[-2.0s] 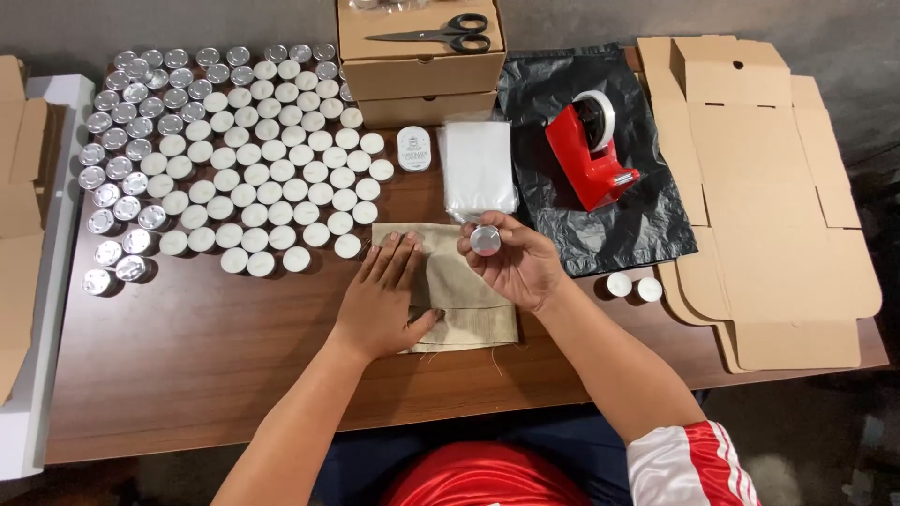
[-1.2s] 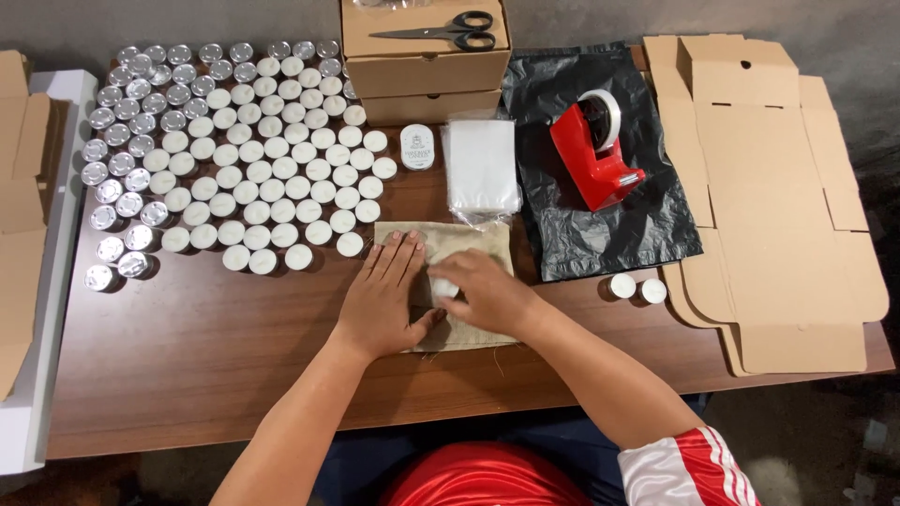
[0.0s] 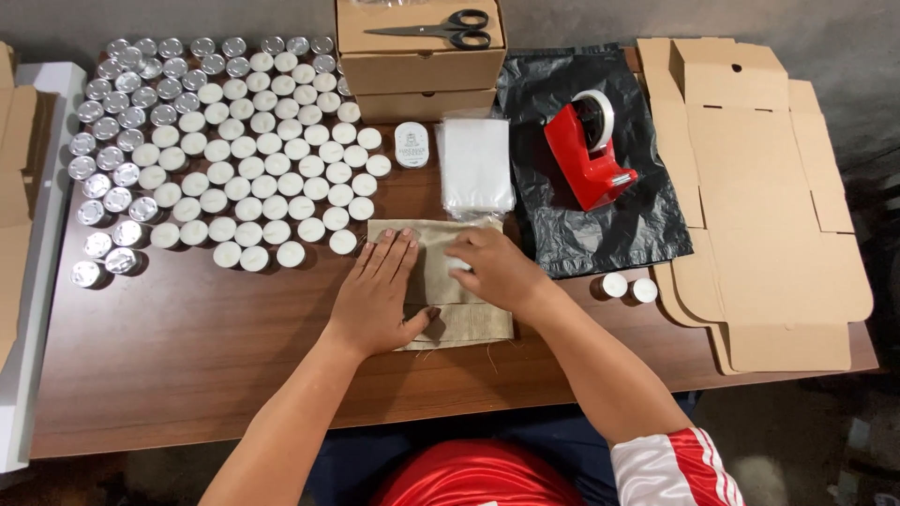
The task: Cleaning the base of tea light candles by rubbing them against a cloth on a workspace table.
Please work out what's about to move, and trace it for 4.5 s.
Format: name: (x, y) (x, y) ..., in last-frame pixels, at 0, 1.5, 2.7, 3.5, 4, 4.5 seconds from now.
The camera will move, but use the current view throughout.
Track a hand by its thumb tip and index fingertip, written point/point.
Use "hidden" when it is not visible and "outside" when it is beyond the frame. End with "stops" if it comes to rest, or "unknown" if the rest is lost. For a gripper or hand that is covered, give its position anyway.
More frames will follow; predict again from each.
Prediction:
white tea light candle in metal cup: (458, 263) (439, 266) (436, 280) (443, 255) (439, 278) (438, 278)
right hand: (451, 270)/(442, 253) (437, 273)/(430, 253) (431, 292)/(427, 272) (440, 255)/(434, 243) (432, 293)/(431, 269) (429, 294)/(431, 266)

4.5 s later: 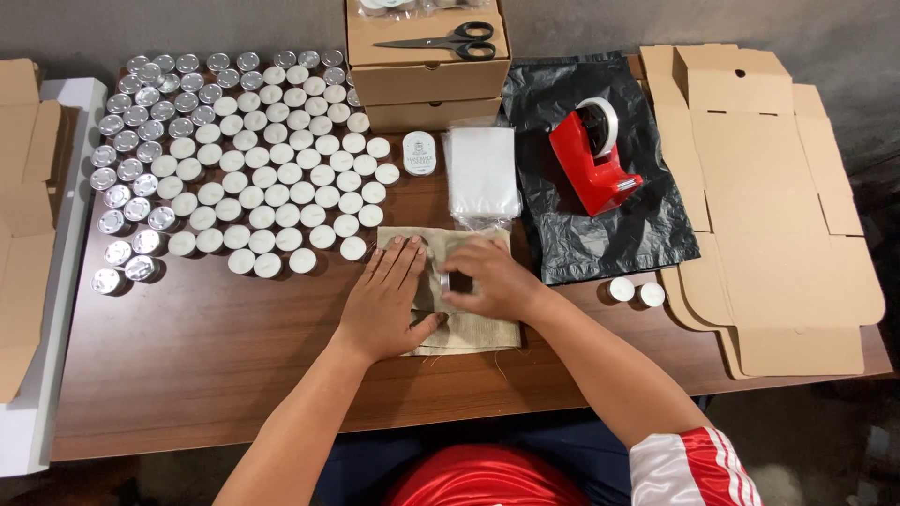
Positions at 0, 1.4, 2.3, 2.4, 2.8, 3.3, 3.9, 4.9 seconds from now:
white tea light candle in metal cup: (446, 282) (447, 272) (447, 263) (447, 262) (448, 287) (601, 336) (655, 318) (669, 321)
white tea light candle in metal cup: (353, 249) (353, 249) (353, 249) (353, 249) (353, 249) (353, 249) (353, 249) (385, 251)
left hand: (439, 320)/(422, 252) (438, 318)/(423, 251) (442, 322)/(423, 252) (439, 321)/(422, 252) (438, 321)/(423, 251) (444, 321)/(425, 254) (445, 320)/(426, 253) (393, 255)/(385, 241)
right hand: (437, 299)/(439, 271) (439, 287)/(443, 264) (443, 267)/(437, 250) (441, 263)/(438, 253) (442, 299)/(440, 278) (584, 351)/(600, 325) (617, 314)/(646, 303) (471, 295)/(468, 272)

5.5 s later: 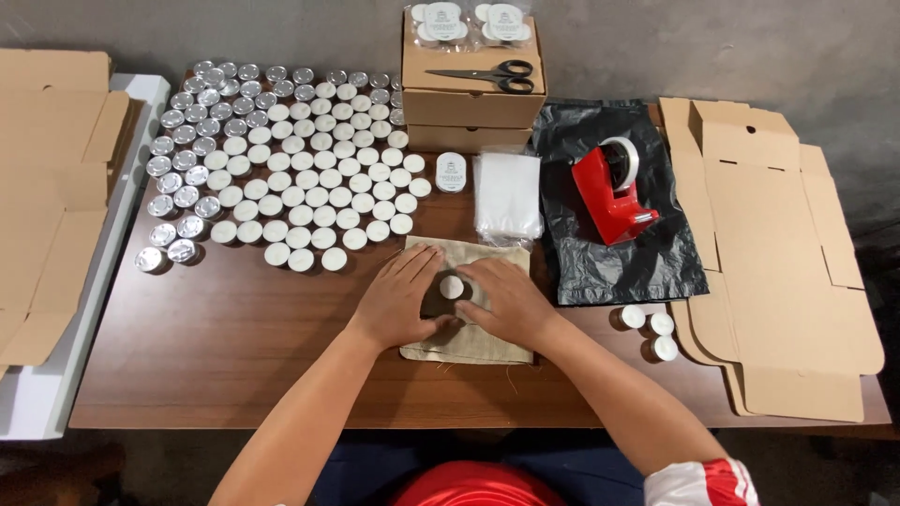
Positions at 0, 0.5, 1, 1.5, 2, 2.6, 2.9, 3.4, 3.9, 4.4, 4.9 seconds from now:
white tea light candle in metal cup: (451, 287) (461, 277) (458, 285) (465, 276) (461, 288) (472, 267) (470, 266) (459, 295) (467, 267) (461, 293) (465, 276)
right hand: (457, 304)/(456, 271) (458, 291)/(454, 265) (451, 302)/(445, 273) (456, 288)/(456, 267) (454, 300)/(450, 277) (464, 279)/(468, 257) (462, 278)/(467, 255) (455, 307)/(453, 286) (460, 279)/(462, 259) (453, 307)/(448, 286) (458, 292)/(458, 268)

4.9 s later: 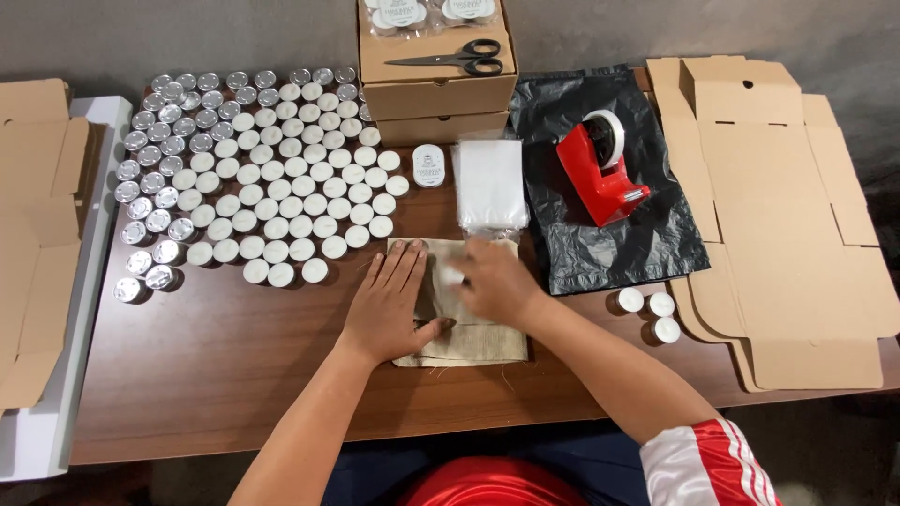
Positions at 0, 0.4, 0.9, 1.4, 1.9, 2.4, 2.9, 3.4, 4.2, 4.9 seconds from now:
white tea light candle in metal cup: (451, 274) (446, 299) (459, 266) (451, 290) (451, 284) (459, 265) (444, 298) (461, 262) (454, 291) (457, 282)
right hand: (446, 291)/(444, 266) (445, 312)/(438, 289) (451, 278)/(456, 256) (445, 305)/(445, 280) (442, 297)/(445, 271) (453, 277)/(456, 251) (443, 311)/(439, 289) (453, 275)/(458, 250) (449, 304)/(449, 281) (447, 294)/(451, 273)

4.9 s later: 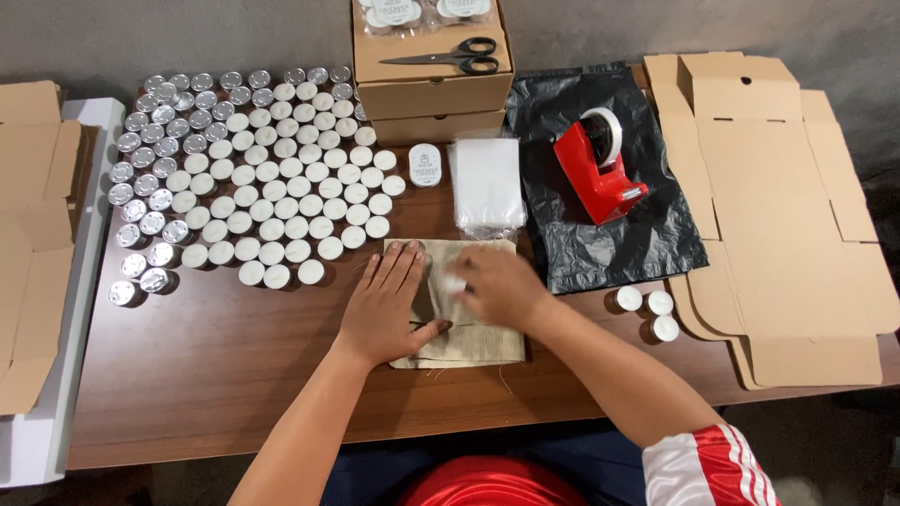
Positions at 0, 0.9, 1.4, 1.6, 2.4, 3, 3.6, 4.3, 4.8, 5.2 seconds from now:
white tea light candle in metal cup: (454, 282) (447, 299) (457, 270) (455, 277) (446, 292) (449, 283) (452, 276) (443, 300) (456, 268) (454, 273)
right hand: (444, 295)/(448, 273) (440, 314)/(439, 288) (448, 281)/(453, 257) (446, 293)/(445, 270) (437, 305)/(439, 286) (442, 297)/(442, 274) (444, 290)/(444, 266) (437, 314)/(434, 291) (447, 279)/(447, 255) (449, 289)/(449, 262)

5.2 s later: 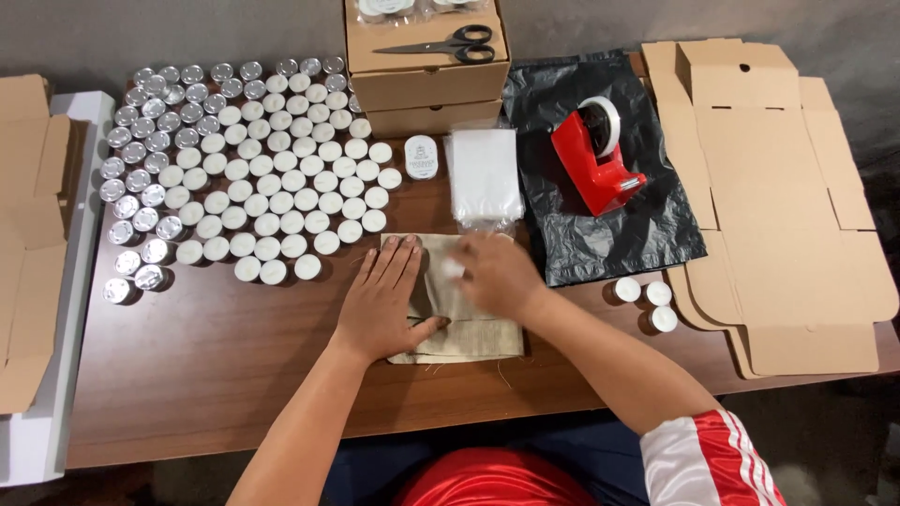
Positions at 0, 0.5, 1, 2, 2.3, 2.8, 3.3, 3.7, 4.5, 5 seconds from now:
white tea light candle in metal cup: (453, 267) (446, 284) (447, 278) (438, 298) (440, 296) (456, 256) (438, 299) (454, 271) (443, 293) (456, 261)
right hand: (448, 283)/(447, 256) (439, 297)/(438, 270) (437, 290)/(440, 265) (433, 313)/(431, 290) (435, 311)/(435, 288) (451, 267)/(453, 245) (434, 314)/(432, 290) (451, 285)/(454, 264) (434, 308)/(435, 283) (447, 274)/(450, 250)

